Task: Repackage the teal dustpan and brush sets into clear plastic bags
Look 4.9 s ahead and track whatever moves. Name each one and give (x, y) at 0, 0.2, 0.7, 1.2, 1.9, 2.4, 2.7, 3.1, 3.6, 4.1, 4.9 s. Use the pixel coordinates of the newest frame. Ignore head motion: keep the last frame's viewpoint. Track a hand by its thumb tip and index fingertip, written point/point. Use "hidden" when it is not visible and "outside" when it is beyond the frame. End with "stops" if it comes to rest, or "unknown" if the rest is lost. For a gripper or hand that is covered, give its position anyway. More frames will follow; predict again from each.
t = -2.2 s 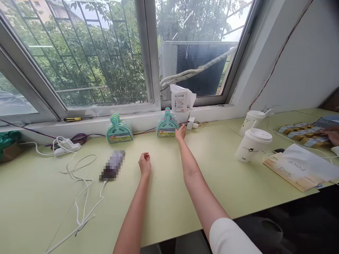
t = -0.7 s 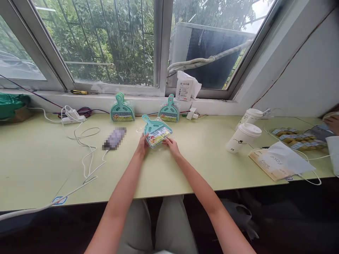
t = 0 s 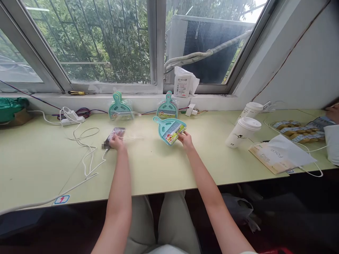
teal dustpan: (171, 130) (172, 131) (157, 135) (166, 139) (156, 143) (153, 144) (153, 144) (167, 149) (173, 144) (172, 143) (150, 131)
teal brush with blue bristles: (169, 129) (171, 129) (157, 136) (166, 140) (178, 142) (181, 146) (181, 146) (171, 149) (171, 143) (171, 142) (151, 132)
colorful paper label: (175, 134) (174, 135) (172, 133) (199, 139) (199, 139) (199, 139) (199, 139) (199, 139) (199, 139) (199, 139) (174, 137)
clear plastic bag: (126, 131) (119, 129) stops
left hand: (118, 134)/(117, 131) (111, 135)/(98, 135) (151, 132)/(151, 133) (158, 134)/(161, 134) (147, 136)/(147, 140) (138, 135)/(142, 136) (143, 137)/(142, 139) (160, 145)/(157, 148) (157, 142)/(163, 138) (159, 144)/(164, 144) (146, 132)/(144, 130)
right hand: (177, 133)/(179, 131) (178, 135)/(180, 133) (177, 132)/(175, 136) (180, 130)/(175, 134) (182, 131)/(179, 135) (179, 136)/(180, 137) (178, 139)/(180, 138) (169, 140)/(170, 139) (166, 142)/(166, 141) (167, 143)/(166, 142) (177, 139)/(172, 138)

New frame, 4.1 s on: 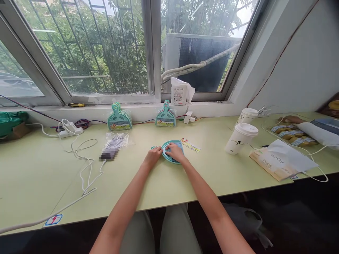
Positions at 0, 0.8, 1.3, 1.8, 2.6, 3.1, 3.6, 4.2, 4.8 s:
teal dustpan: (172, 152) (149, 140) (151, 142) (157, 142) (162, 141) (161, 141) (167, 143) (164, 148) (163, 145)
teal brush with blue bristles: (171, 151) (150, 141) (151, 143) (156, 143) (160, 139) (160, 140) (166, 142) (162, 147) (161, 145)
colorful paper label: (190, 145) (172, 147) (171, 148) (167, 140) (166, 146) (165, 146) (170, 146) (169, 148) (167, 147)
clear plastic bag: (118, 140) (118, 140) (118, 140) (118, 140) (118, 140) (118, 140) (116, 141) (135, 140) (135, 138)
left hand: (159, 153)/(163, 153) (144, 142)/(143, 139) (147, 142)/(145, 140) (154, 142)/(152, 139) (160, 148)/(156, 140) (161, 148)/(156, 140) (139, 144)/(139, 141) (140, 147)/(143, 142) (143, 144)/(146, 142)
right hand: (166, 152)/(166, 151) (176, 148)/(171, 146) (174, 148)/(174, 140) (168, 141)/(169, 135) (166, 144)/(168, 141) (167, 144)/(167, 143) (171, 146)/(172, 143) (170, 147)/(171, 145) (168, 147)/(169, 144)

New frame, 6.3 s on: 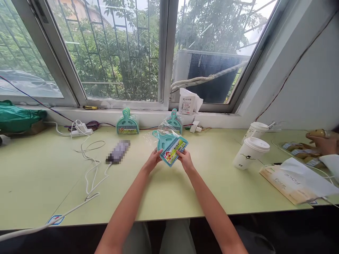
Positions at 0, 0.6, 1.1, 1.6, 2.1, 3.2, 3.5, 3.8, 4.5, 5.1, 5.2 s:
teal dustpan: (171, 147) (174, 143) (165, 148) (166, 148) (168, 146) (165, 151) (164, 149) (169, 147) (171, 146) stops
teal brush with blue bristles: (169, 145) (173, 142) (165, 146) (165, 145) (167, 145) (164, 149) (163, 149) (168, 146) (170, 144) (172, 142) (171, 142)
colorful paper label: (174, 151) (177, 149) (169, 154) (169, 157) (172, 152) (172, 156) (174, 149) stops
clear plastic bag: (167, 133) (169, 139) (164, 144) (164, 144) (165, 143) (164, 148) (162, 148) (168, 146) (172, 149) (173, 146) (172, 146)
left hand: (164, 150)/(165, 148) (174, 154)/(170, 149) (167, 151)/(165, 152) (169, 155)/(170, 154) (170, 153)/(171, 146) (167, 154)/(172, 144) (171, 159)/(182, 150) (165, 151)/(157, 141) (168, 151)/(169, 149) (170, 153)/(166, 148) (169, 153)/(165, 148)

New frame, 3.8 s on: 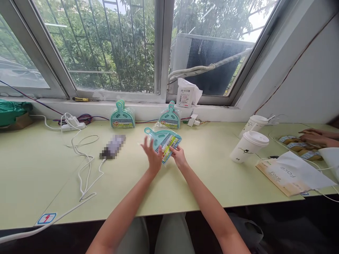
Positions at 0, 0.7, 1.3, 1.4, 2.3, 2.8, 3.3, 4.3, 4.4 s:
teal dustpan: (165, 143) (167, 141) (169, 138) (168, 138) (162, 143) (168, 143) (170, 139) (122, 123) (120, 122)
teal brush with blue bristles: (164, 141) (166, 139) (168, 136) (167, 136) (162, 141) (168, 142) (170, 138) (121, 122) (119, 122)
colorful paper label: (169, 147) (171, 147) (171, 145) (170, 145) (163, 148) (168, 151) (169, 147) (122, 130) (120, 130)
clear plastic bag: (164, 141) (168, 144) (169, 141) (168, 141) (161, 143) (167, 144) (170, 140) (122, 124) (120, 123)
left hand: (160, 146)/(152, 136) (165, 146)/(165, 144) (166, 149)/(163, 143) (165, 148)/(162, 143) (157, 149)/(159, 145) (162, 150)/(159, 141) (160, 147)/(160, 142) (114, 131)/(115, 128) unknown
right hand: (170, 147)/(171, 145) (173, 145)/(175, 144) (174, 145)/(175, 142) (173, 145)/(174, 142) (175, 146)/(175, 146) (176, 147)/(179, 143) (178, 147)/(183, 146) (133, 131)/(133, 124) (131, 129)/(130, 120)

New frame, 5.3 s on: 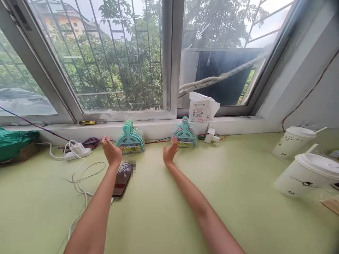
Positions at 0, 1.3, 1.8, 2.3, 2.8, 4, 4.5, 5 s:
teal dustpan: (184, 136) (177, 175) (177, 172) (186, 169) (188, 177) (181, 179) (192, 184) (180, 180)
teal brush with blue bristles: (184, 135) (175, 172) (175, 169) (184, 166) (187, 174) (181, 179) (191, 184) (214, 184)
colorful paper label: (185, 144) (176, 183) (179, 181) (192, 179) (195, 185) (241, 179) (251, 179) (251, 179)
clear plastic bag: (184, 137) (176, 176) (176, 174) (180, 175) (141, 165) (130, 173) stops
left hand: (116, 146)/(112, 135) (167, 171)/(173, 173) (163, 174)/(169, 172) (176, 184)/(180, 179) (135, 173)/(140, 167) (172, 173)/(174, 175) (183, 178)/(184, 176) (170, 171)/(172, 174)
right hand: (168, 144)/(174, 137) (194, 172)/(192, 171) (193, 183)/(190, 190) (197, 182)/(201, 174) (199, 184)/(200, 177) (237, 169)/(221, 170) (211, 174)/(204, 170) (219, 172)/(210, 176)

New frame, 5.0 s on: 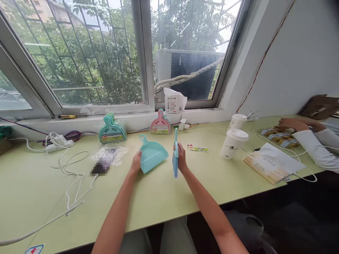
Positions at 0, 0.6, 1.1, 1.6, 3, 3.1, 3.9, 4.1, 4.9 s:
teal dustpan: (153, 155) (149, 160) (172, 159) (171, 161) (152, 150) (153, 149) (156, 150) (157, 150) (166, 146)
teal brush with blue bristles: (176, 155) (182, 161) (171, 158) (170, 160) (153, 151) (153, 149) (155, 149) (156, 149) (165, 144)
colorful paper label: (198, 148) (198, 148) (198, 148) (198, 148) (172, 145) (163, 148) (160, 152) (161, 153) (170, 149)
clear plastic bag: (110, 155) (110, 155) (110, 155) (110, 155) (110, 155) (110, 155) (110, 155) (110, 155) (137, 150)
left hand: (143, 148)/(147, 152) (138, 155)/(137, 158) (162, 162)/(162, 162) (157, 162)/(162, 162) (151, 152)/(147, 151) (152, 151)/(149, 150) (157, 156)/(151, 149) (158, 157)/(153, 148) (141, 156)/(145, 152)
right hand: (177, 144)/(171, 148) (177, 155)/(179, 154) (166, 159)/(166, 158) (165, 161)/(165, 160) (172, 146)/(172, 140) (160, 155)/(159, 147) (163, 153)/(168, 146) (162, 154)/(163, 151) (170, 151)/(173, 147)

